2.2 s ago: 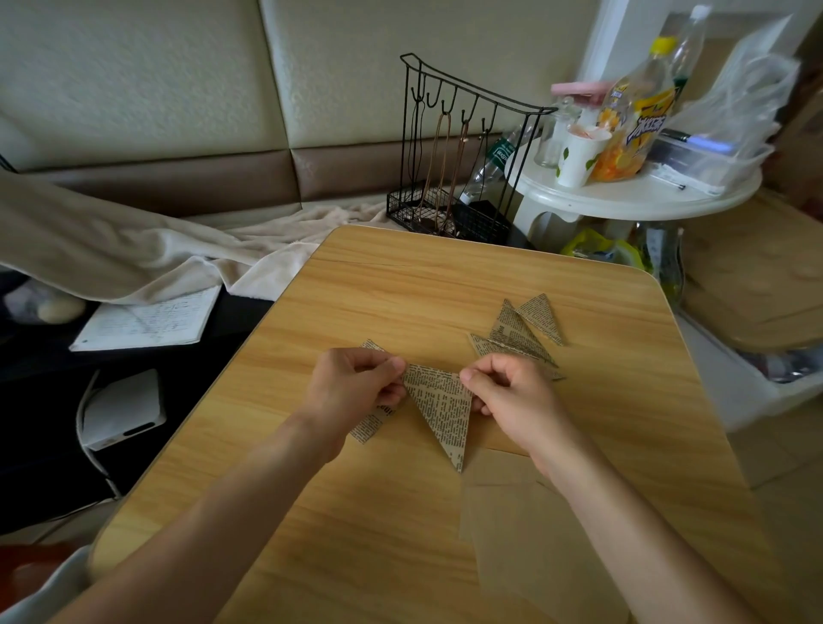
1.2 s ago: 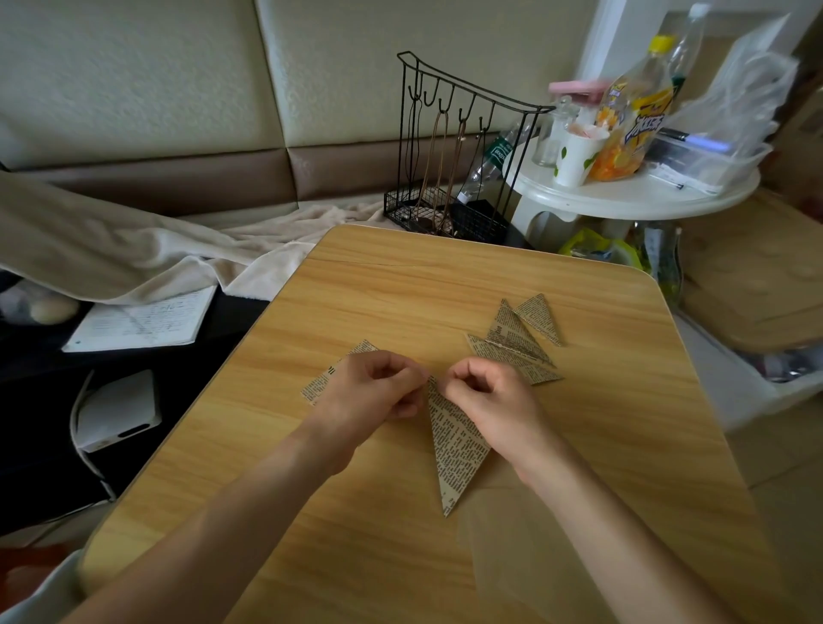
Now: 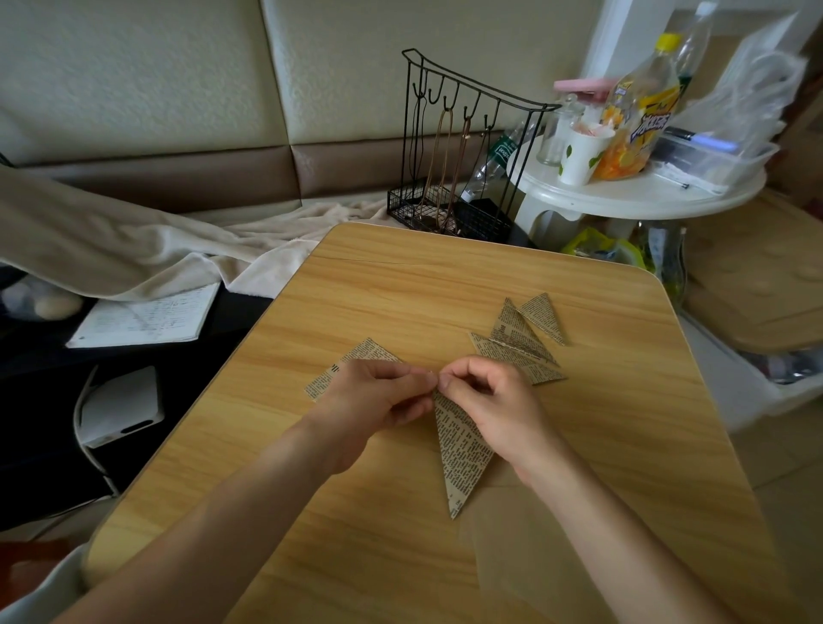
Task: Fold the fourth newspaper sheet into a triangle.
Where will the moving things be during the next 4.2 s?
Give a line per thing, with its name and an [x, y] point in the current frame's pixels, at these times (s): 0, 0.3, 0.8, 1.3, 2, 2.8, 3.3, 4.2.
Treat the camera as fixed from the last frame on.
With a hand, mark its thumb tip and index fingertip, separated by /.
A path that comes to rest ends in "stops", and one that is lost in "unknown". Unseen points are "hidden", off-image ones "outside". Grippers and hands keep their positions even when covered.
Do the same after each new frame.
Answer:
newspaper sheet folded into a triangle: [460, 448] [458, 445] [454, 449] [457, 441] [456, 435] [450, 434] [456, 436] [458, 452]
left hand: [434, 381]/[433, 383] [429, 378]/[429, 381] [425, 378]/[430, 383] [424, 373]/[431, 381] [418, 374]/[423, 376] [426, 381]/[427, 383] [415, 362]/[424, 369] [430, 376]/[434, 385]

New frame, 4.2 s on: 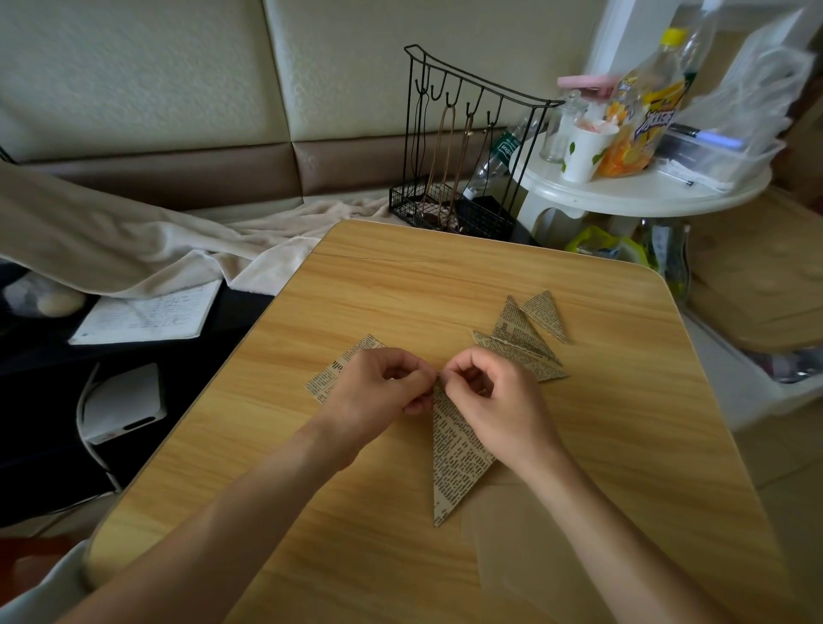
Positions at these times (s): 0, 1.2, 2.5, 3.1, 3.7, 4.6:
newspaper sheet folded into a triangle: [459, 450] [449, 440] [440, 422] [446, 422] [451, 432] [444, 411]
left hand: [432, 373]/[435, 383] [424, 370]/[430, 382] [417, 355]/[419, 371] [417, 361]/[423, 371] [425, 370]/[425, 379] [421, 368]/[415, 367]
right hand: [447, 377]/[445, 385] [445, 374]/[433, 375] [441, 390]/[437, 377] [440, 369]/[436, 380] [436, 372]/[434, 385] [463, 388]/[448, 358]

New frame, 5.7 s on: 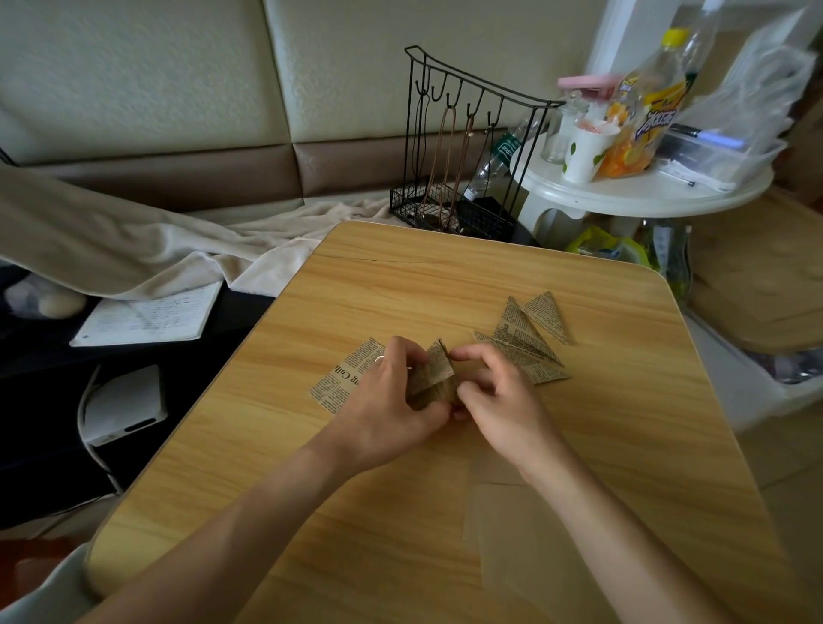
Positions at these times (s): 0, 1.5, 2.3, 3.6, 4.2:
newspaper sheet folded into a triangle: [435, 377] [445, 436] [447, 448] [460, 451] [463, 446]
left hand: [448, 401]/[424, 359] [447, 388]/[431, 367] [424, 386]/[427, 375] [430, 384]/[431, 388] [420, 381]/[421, 378]
right hand: [463, 387]/[447, 358] [447, 380]/[442, 368] [442, 385]/[433, 381] [442, 387]/[440, 389] [444, 384]/[427, 380]

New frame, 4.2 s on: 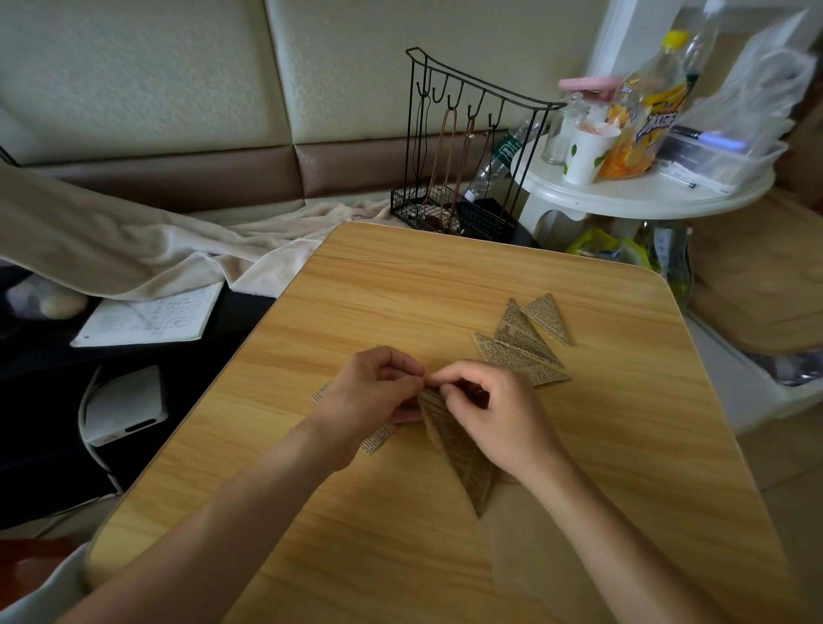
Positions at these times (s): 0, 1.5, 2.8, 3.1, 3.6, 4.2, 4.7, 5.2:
newspaper sheet folded into a triangle: [463, 448] [439, 429] [447, 386] [437, 368] [434, 361] [430, 381] [424, 372] [428, 367]
flat square newspaper sheet: [374, 435] [374, 435] [374, 435] [374, 435] [374, 435] [331, 387] [319, 377] [339, 372]
left hand: [420, 382]/[421, 379] [414, 370]/[414, 365] [422, 380]/[420, 384] [416, 361]/[420, 373] [421, 365]/[421, 369] [413, 374]/[411, 374] [398, 379]/[397, 363] [388, 407]/[401, 392]
right hand: [444, 385]/[427, 381] [444, 383]/[441, 396] [456, 360]/[457, 381] [456, 370]/[458, 384] [466, 368]/[469, 356] [454, 399]/[446, 381] [448, 397]/[440, 381] [444, 415]/[423, 396]

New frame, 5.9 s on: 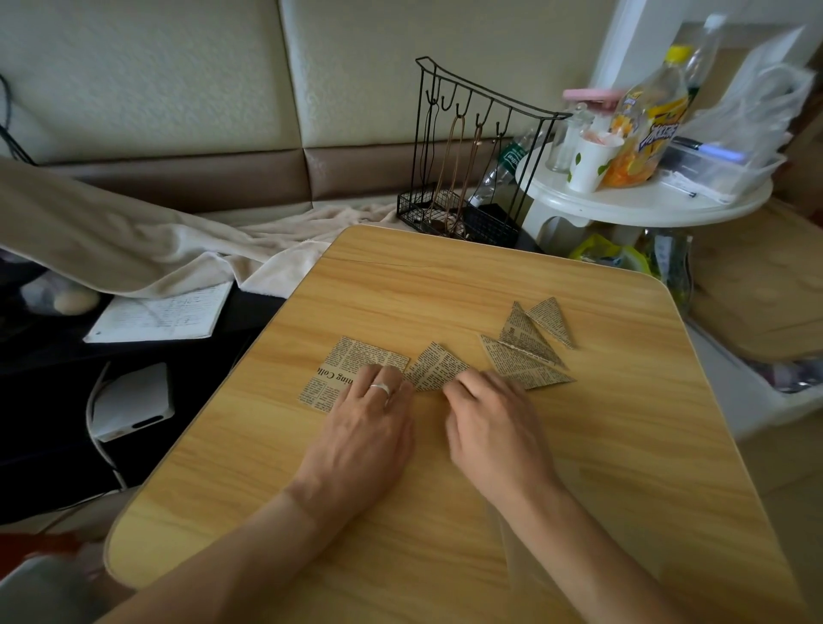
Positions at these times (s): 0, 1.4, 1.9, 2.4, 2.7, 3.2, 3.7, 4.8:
left hand: [403, 417]/[405, 399] [397, 421]/[406, 397] [394, 423]/[402, 399] [405, 429]/[411, 387] [427, 439]/[421, 378] [430, 449]/[417, 380] stops
right hand: [457, 414]/[449, 407] [437, 421]/[414, 395] [490, 424]/[475, 399] [455, 408]/[446, 388] [442, 401]/[436, 382] [428, 389]/[434, 361] [427, 392]/[430, 369] [481, 408]/[482, 402]

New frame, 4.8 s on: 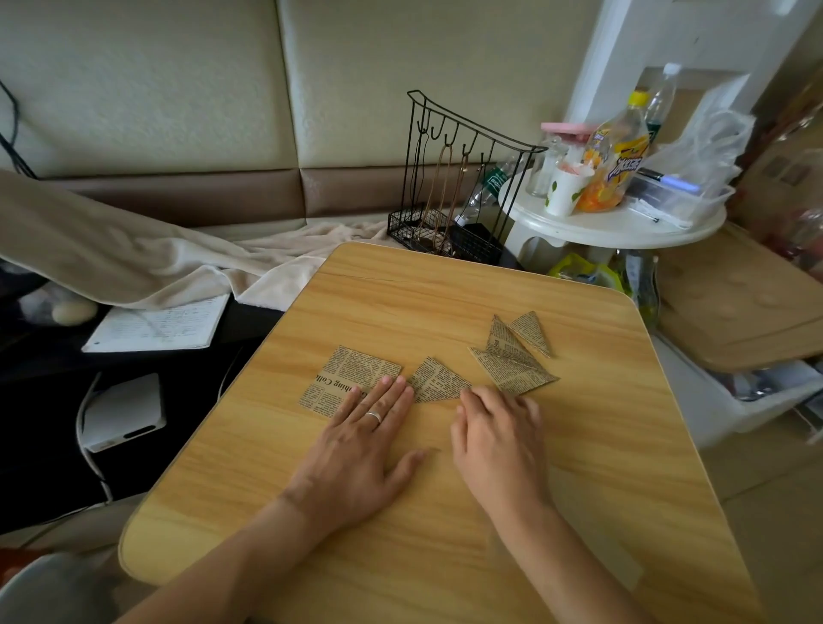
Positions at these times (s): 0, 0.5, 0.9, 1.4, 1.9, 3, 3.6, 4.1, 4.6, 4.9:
newspaper sheet folded into a triangle: [436, 382] [429, 373] [423, 376] [421, 388] [420, 400] [414, 400] [429, 383] [421, 378] stops
left hand: [421, 448]/[411, 383] [420, 447]/[412, 381] [406, 439]/[394, 393] [409, 436]/[410, 395] [404, 437]/[403, 392] [400, 433]/[404, 393] [404, 437]/[403, 402] [401, 440]/[412, 416] [408, 441]/[417, 411] [408, 446]/[416, 409]
right hand: [468, 411]/[469, 407] [424, 400]/[419, 380] [417, 395]/[416, 375] [422, 413]/[415, 392] [436, 412]/[441, 391] [428, 412]/[425, 396] [428, 416]/[425, 401] [438, 420]/[425, 403] [427, 408]/[436, 374] [439, 378]/[447, 360]

